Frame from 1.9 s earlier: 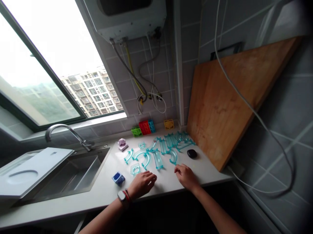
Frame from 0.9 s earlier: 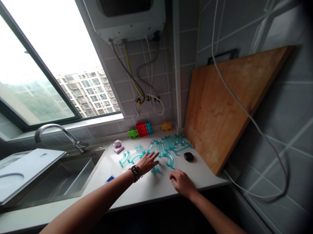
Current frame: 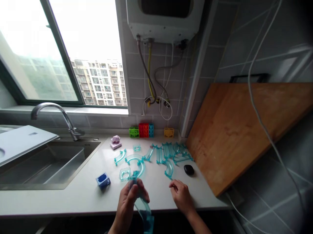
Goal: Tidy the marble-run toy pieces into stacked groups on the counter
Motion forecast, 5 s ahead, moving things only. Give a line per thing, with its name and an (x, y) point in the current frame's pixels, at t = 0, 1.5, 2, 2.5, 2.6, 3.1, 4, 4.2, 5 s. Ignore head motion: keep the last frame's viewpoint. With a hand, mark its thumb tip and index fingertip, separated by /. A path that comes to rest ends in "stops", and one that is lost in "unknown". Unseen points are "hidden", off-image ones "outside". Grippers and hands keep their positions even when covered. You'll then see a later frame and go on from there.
wavy teal track piece: (143, 207) hidden hidden (84, 172) (102, 163) (151, 174) (159, 183) (160, 187) (167, 191)
right hand: (174, 187)/(169, 189) (171, 191)/(170, 190) (171, 191)/(170, 191) (171, 190)/(169, 189) (171, 188)/(169, 186) (158, 146)/(158, 147) (158, 141)/(161, 139) (158, 150)/(161, 149) unknown

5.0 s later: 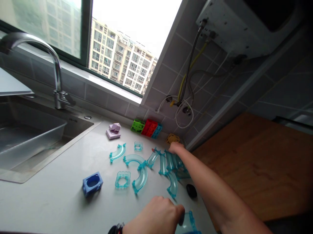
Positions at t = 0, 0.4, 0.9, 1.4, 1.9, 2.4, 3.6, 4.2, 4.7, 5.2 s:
wavy teal track piece: (187, 224) (182, 220) (189, 223) (186, 221) (182, 217) (152, 188) (158, 187) (165, 188) (154, 179) (159, 193)
straight teal track piece: (163, 164) (163, 164) (163, 164) (163, 164) (162, 167) (169, 163) (186, 189) (188, 204) (175, 201) (169, 209)
left hand: outside/(180, 223) (183, 231)/(174, 220) outside/(184, 219) outside/(177, 221) outside/(175, 219) (162, 166)/(161, 174) (156, 158)/(166, 171) (167, 164)/(169, 173) (156, 154)/(159, 163) (166, 164)/(168, 173)

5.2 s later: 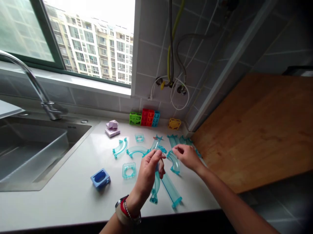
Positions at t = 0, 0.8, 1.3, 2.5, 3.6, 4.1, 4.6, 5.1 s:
wavy teal track piece: (157, 178) (161, 179) (175, 176) (157, 165) (151, 166) (157, 170) (158, 175) (158, 173)
wavy teal track piece: (156, 144) (156, 144) (156, 144) (163, 137) (175, 156) (169, 174) (165, 178) (163, 176)
left hand: (160, 150)/(165, 158) (168, 158)/(171, 165) (186, 173)/(180, 181) (151, 148)/(157, 151) (141, 142)/(157, 148) (151, 146)/(164, 153) (154, 147)/(165, 156) (155, 147)/(163, 152)
right hand: (174, 149)/(174, 153) (147, 148)/(147, 137) (163, 144)/(165, 140) (162, 137)/(162, 140) (176, 152)/(173, 153) (175, 171)/(164, 170) (168, 176)/(161, 175) (175, 173)/(161, 170)

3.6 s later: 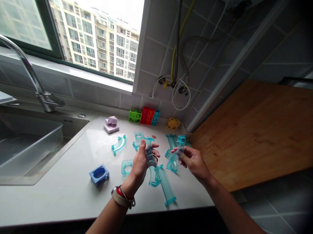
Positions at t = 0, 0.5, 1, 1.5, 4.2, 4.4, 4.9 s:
wavy teal track piece: (152, 164) (157, 168) (159, 173) (158, 171) outside (203, 204) (185, 160)
wavy teal track piece: (176, 155) (170, 172) (166, 176) (164, 174) outside (219, 218) (191, 164)
left hand: (143, 140)/(158, 146) (152, 145)/(164, 152) (156, 145)/(165, 155) (156, 145)/(163, 151) outside outside (190, 185)/(192, 164)
right hand: (177, 151)/(174, 152) (176, 170)/(165, 168) (169, 174)/(162, 172) (176, 172)/(162, 168) (243, 227)/(228, 232) (228, 191)/(217, 195) (199, 158)/(191, 162)

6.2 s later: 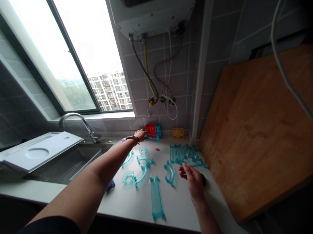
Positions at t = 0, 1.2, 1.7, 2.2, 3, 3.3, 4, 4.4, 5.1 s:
straight teal track piece: (156, 197) (156, 197) (156, 197) (156, 197) (158, 191) (157, 181) (170, 168) (199, 163) (204, 165)
straight teal track piece: (195, 164) (195, 164) (195, 164) (195, 164) (195, 164) (195, 164) (195, 164) (192, 162) (189, 159)
left hand: (148, 137)/(148, 133) (148, 142)/(148, 140) (124, 184)/(132, 168) unknown
right hand: (184, 164)/(180, 168) (176, 167)/(173, 167) (172, 170)/(170, 171) (166, 179)/(165, 183) (162, 191)/(163, 197) (156, 183)/(158, 192) (171, 172)/(172, 178) (195, 167)/(196, 164) (203, 167)/(200, 163)

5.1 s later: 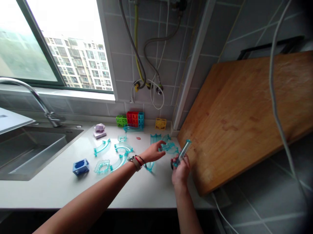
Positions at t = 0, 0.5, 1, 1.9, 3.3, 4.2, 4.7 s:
straight teal track piece: (182, 153) (172, 153) (165, 157) (137, 171) hidden outside outside
straight teal track piece: (169, 148) (152, 158) (132, 172) (133, 168) hidden outside outside
left hand: (164, 153)/(167, 145) (158, 159)/(159, 157) (136, 157)/(143, 158) (133, 166)/(134, 155) outside outside outside
right hand: (181, 155)/(179, 152) (168, 153)/(166, 151) (165, 154)/(161, 151) (137, 168)/(136, 165) unknown

